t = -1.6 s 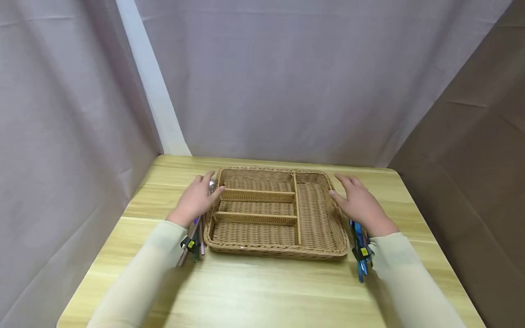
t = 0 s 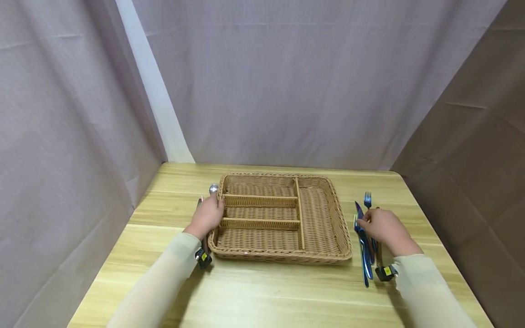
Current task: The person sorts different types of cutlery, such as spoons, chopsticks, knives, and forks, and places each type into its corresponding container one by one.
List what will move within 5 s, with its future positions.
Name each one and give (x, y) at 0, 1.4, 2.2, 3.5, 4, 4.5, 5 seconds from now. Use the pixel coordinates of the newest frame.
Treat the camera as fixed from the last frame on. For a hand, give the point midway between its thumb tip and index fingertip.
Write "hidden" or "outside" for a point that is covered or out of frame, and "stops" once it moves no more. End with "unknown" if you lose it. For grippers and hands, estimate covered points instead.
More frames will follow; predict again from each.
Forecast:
blue table knife: (363, 240) (363, 238) (361, 238) (349, 213) (335, 207) (320, 209) (309, 211)
right hand: (369, 223) (374, 247) (373, 247) (362, 220) (348, 214) (331, 212) (321, 215)

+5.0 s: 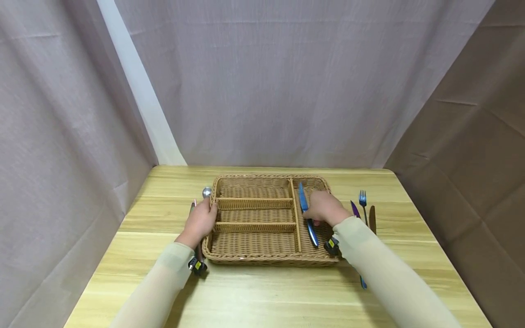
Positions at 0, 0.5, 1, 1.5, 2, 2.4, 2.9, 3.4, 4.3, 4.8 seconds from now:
right hand: (317, 216) (314, 217) (312, 217) (312, 218) (313, 218) (312, 218) (312, 218) (308, 217) (359, 209) (373, 236)

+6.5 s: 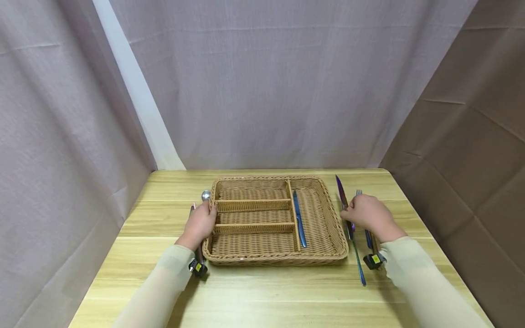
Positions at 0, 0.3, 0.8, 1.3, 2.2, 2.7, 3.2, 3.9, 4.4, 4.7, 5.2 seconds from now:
iridescent purple table knife: (345, 208) (331, 205) (323, 206) (318, 210) (308, 216) stops
right hand: (357, 215) (345, 211) (336, 211) (331, 212) (323, 221) (321, 221) (321, 221) (340, 196) (372, 198) (379, 204) (384, 220)

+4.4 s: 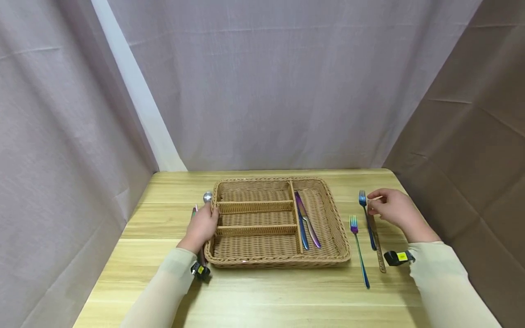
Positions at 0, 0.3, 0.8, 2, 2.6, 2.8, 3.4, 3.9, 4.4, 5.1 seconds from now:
copper table knife: (377, 239) (377, 239) (377, 239) (378, 238) (377, 237) (379, 238) (356, 204) (325, 199) (321, 206) (319, 212)
right hand: (375, 199) (383, 206) (388, 222) (389, 240) (390, 244) (389, 242) (367, 212) (337, 205) (336, 209) (332, 213)

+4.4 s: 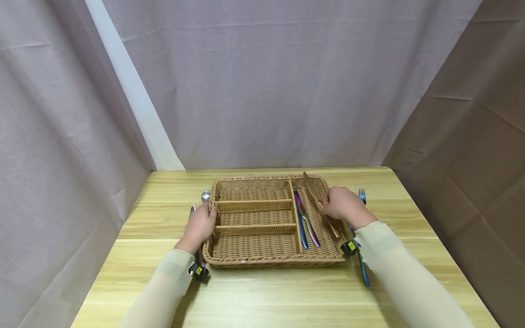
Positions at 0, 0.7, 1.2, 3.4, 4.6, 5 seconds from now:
copper table knife: (321, 205) (319, 211) (317, 218) stops
blue fork: (363, 197) (363, 197) (363, 197) (363, 197) (367, 220) (368, 220)
right hand: (335, 208) (332, 212) (330, 217) (382, 209) (379, 222) (379, 222)

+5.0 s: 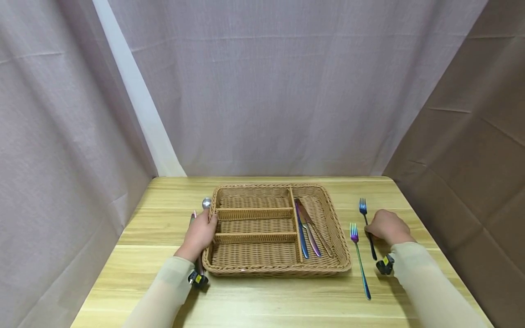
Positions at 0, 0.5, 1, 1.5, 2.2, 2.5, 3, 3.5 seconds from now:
blue fork: (368, 230) (369, 230) (368, 230) (370, 226) (366, 212) (360, 203) (343, 193) (325, 186)
right hand: (380, 231) (380, 232) (377, 229) (379, 224) (376, 212) (370, 205) (356, 196) (339, 189)

